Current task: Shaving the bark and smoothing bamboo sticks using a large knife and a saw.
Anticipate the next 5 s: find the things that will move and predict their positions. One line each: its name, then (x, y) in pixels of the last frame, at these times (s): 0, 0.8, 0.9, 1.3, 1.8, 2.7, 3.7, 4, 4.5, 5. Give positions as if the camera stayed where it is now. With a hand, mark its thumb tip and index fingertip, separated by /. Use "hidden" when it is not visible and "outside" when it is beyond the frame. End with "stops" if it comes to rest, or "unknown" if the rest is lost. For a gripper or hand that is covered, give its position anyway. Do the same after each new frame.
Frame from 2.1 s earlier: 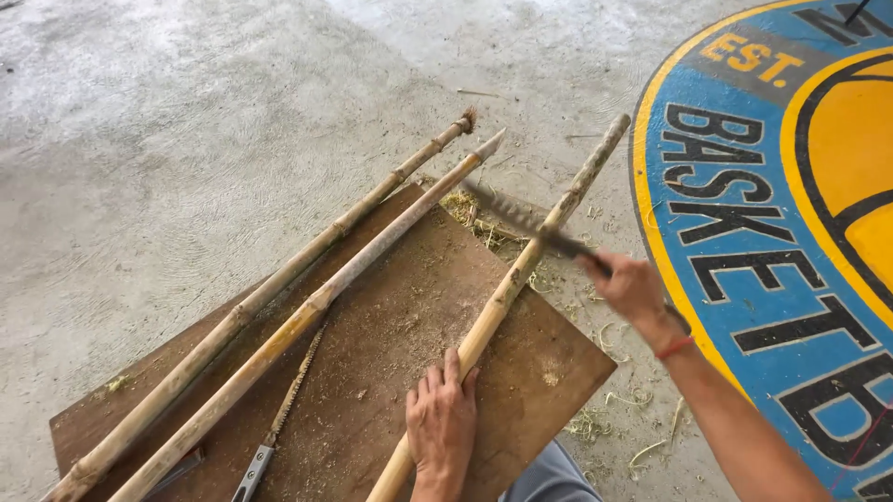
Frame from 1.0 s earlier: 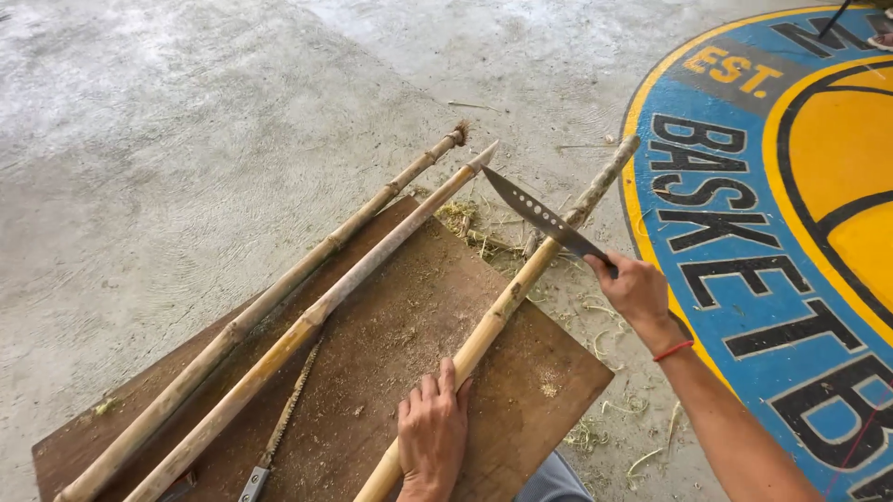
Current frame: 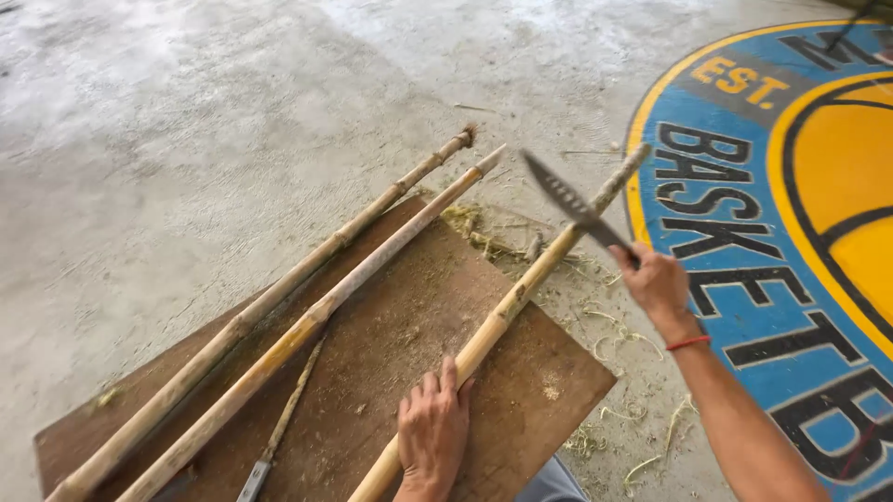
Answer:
large knife with perforated blade: (596, 227) (557, 287) (599, 231) (546, 291) (532, 300) (533, 293) (572, 214) (518, 307) (523, 306) (540, 270)
pale shaved bamboo stick: (501, 317) (505, 306) (505, 314) (505, 314) (504, 313) (490, 311) (483, 304) (485, 304) (483, 307) (488, 297)
left hand: (468, 379)/(444, 352) (468, 375)/(444, 350) (470, 377)/(445, 353) (469, 385)/(446, 358) (462, 390)/(438, 368) (450, 390)/(427, 365) (448, 386)/(423, 360) (452, 373)/(430, 348) stops
right hand: (607, 258)/(620, 269) (581, 299)/(593, 298) (607, 261)/(621, 265) (569, 303)/(585, 306) (564, 313)/(578, 309) (561, 308)/(575, 311) (584, 246)/(597, 249) (539, 317)/(559, 320) (550, 318)/(560, 315) (565, 283)/(577, 283)

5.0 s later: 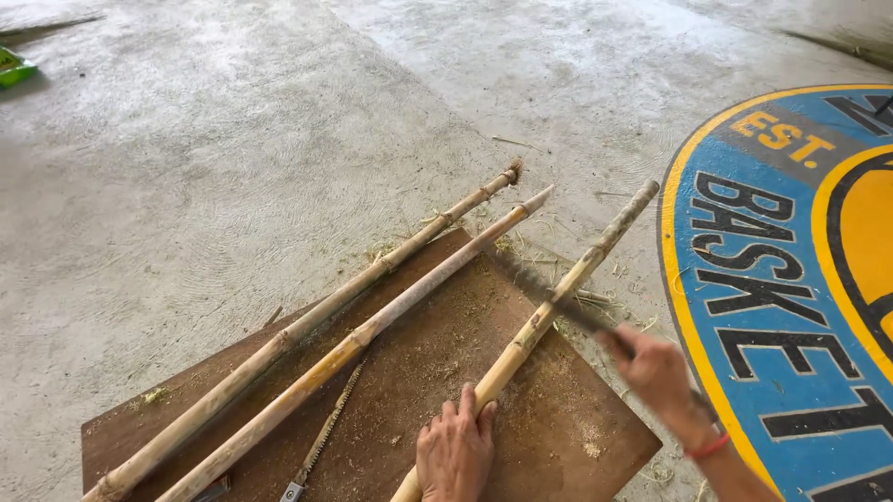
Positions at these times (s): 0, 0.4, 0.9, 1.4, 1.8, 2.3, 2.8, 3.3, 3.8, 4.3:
large knife with perforated blade: (579, 317) (589, 284) (596, 264) (596, 269) (592, 281) (590, 289) (593, 284) (597, 282) (582, 301) (604, 290)
pale shaved bamboo stick: (525, 339) (519, 352) (512, 349) (510, 352) (512, 349) (513, 351) (513, 348) (511, 350) (492, 361) (481, 363)
left hand: (487, 408)/(461, 389) (486, 409)/(462, 383) (488, 406)/(460, 387) (491, 403)/(462, 377) (489, 407)/(462, 376) (487, 406)/(461, 375) (485, 405)/(463, 376) (480, 408)/(460, 378) (486, 393)/(453, 403) (480, 386)/(448, 392)
right hand: (606, 332)/(617, 333) (601, 309)/(613, 315) (602, 292)/(614, 298) (601, 300)/(611, 301) (608, 308)/(618, 311) (609, 322)/(623, 330) (611, 312)/(622, 318) (616, 315)/(623, 315) (605, 330)/(617, 337) (619, 326)/(629, 333)

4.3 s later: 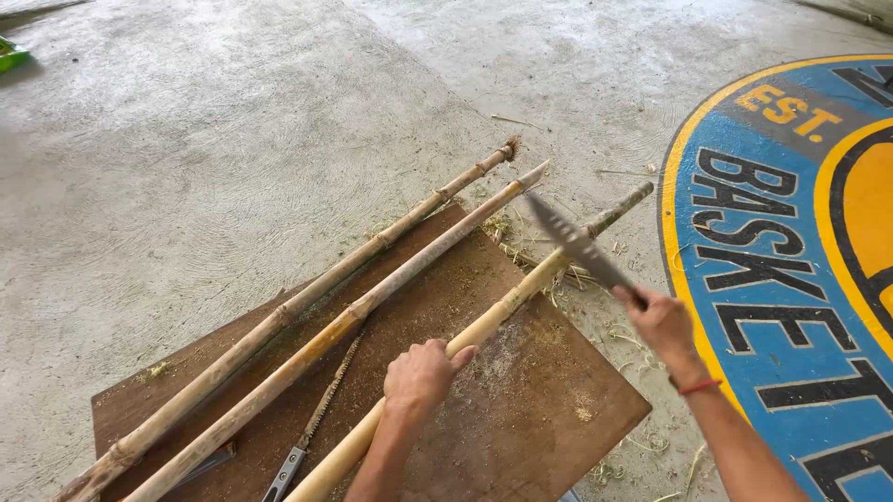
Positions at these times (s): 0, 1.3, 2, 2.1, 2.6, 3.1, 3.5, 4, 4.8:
large knife with perforated blade: (599, 265) (553, 312) (602, 254) (586, 274) (603, 261) (602, 255) (596, 260) (602, 253) (591, 243)
left hand: (475, 355)/(444, 363) (468, 370)/(441, 368) (462, 384)/(433, 370) (464, 385)/(434, 369) (461, 386)/(434, 361) (461, 386)/(434, 366) (463, 378)/(435, 364) (466, 375)/(434, 385) (459, 388)/(439, 386)
right hand: (612, 299)/(622, 307) (582, 326)/(594, 328) (615, 289)/(624, 295) (612, 302)/(622, 307) (627, 288)/(636, 289) (618, 286)/(635, 294) (609, 298)/(627, 307) (622, 281)/(632, 283) (604, 270)/(617, 273)

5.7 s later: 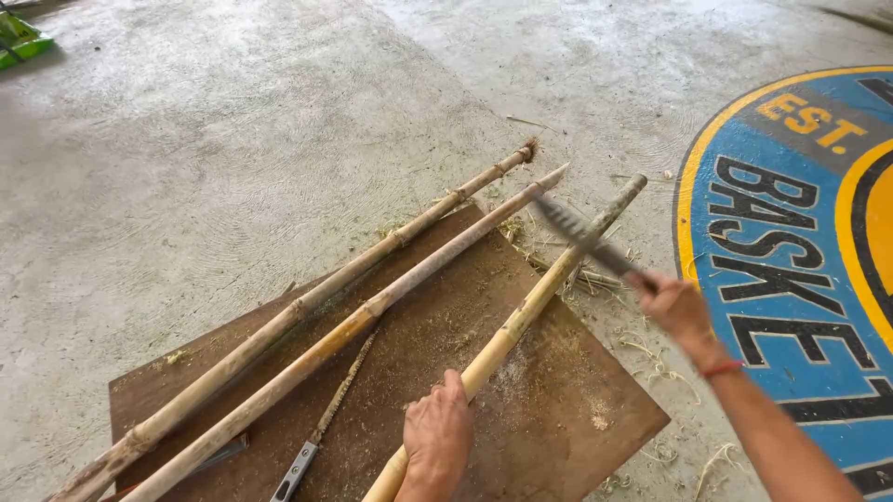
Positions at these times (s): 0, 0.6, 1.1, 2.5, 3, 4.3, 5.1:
large knife with perforated blade: (607, 257) (602, 252) (614, 250) (578, 301) (566, 309) (613, 244) (548, 330)
left hand: (465, 402)/(451, 398) (477, 401)/(452, 402) (476, 406)/(450, 405) (493, 388)/(465, 392) (489, 392)/(464, 396) (488, 397)/(462, 402) (498, 378)/(471, 393)
right hand: (625, 291)/(629, 291) (616, 279)/(630, 284) (625, 280)/(637, 287) (606, 320)/(620, 331) (593, 320)/(604, 326) (626, 270)/(634, 277) (584, 337)/(595, 344)

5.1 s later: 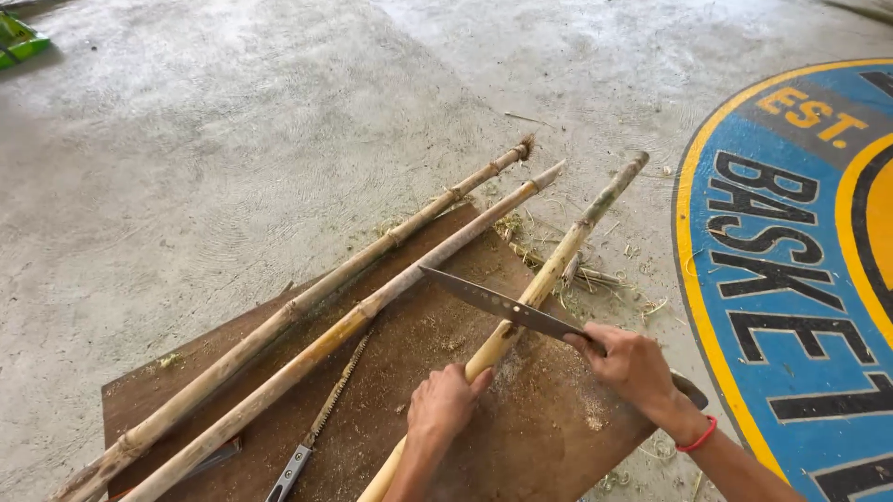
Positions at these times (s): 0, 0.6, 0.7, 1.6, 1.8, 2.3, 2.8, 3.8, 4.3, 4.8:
large knife with perforated blade: (544, 323) (579, 291) (614, 251) (559, 309) (601, 248) (545, 324) (560, 319) (569, 290) (577, 287) (617, 239)
pale shaved bamboo stick: (508, 329) (512, 330) (513, 335) (507, 334) (507, 340) (508, 347) (512, 348) (509, 335) (510, 331) (510, 327)
left hand: (493, 372)/(467, 387) (492, 381)/(464, 388) (491, 385)/(461, 390) (482, 391)/(454, 393) (482, 392)/(451, 390) (483, 401)/(457, 404) (483, 404)/(456, 409) (496, 379)/(465, 389) (497, 371)/(469, 385) (498, 369)/(471, 380)
right hand: (580, 331)/(591, 338) (603, 309)/(611, 313) (628, 276)/(635, 279) (581, 319)/(594, 328) (614, 267)/(626, 276) (573, 336)/(586, 348) (590, 330)/(603, 341) (596, 305)/(606, 309) (605, 304)/(619, 316) (632, 264)/(647, 268)

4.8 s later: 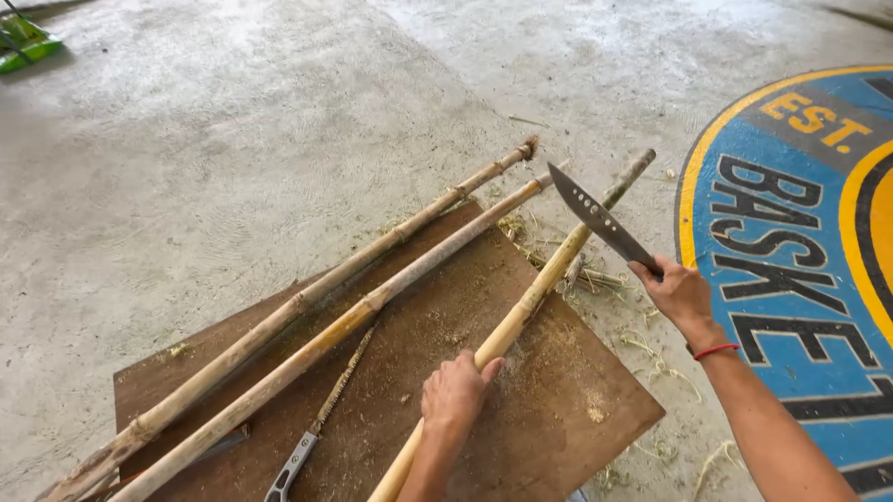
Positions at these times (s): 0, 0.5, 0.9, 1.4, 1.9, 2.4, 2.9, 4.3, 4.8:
large knife with perforated blade: (618, 238) (575, 298) (581, 284) (622, 228) (581, 292) (561, 306) (600, 261) (584, 255) (563, 257)
right hand: (634, 263)/(648, 267) (599, 311)/(607, 312) (606, 297)/(616, 305) (635, 251)/(650, 258) (603, 307)/(612, 308) (590, 319)/(603, 332) (621, 277)/(630, 286) (599, 285)/(607, 290) (582, 284)/(594, 292)

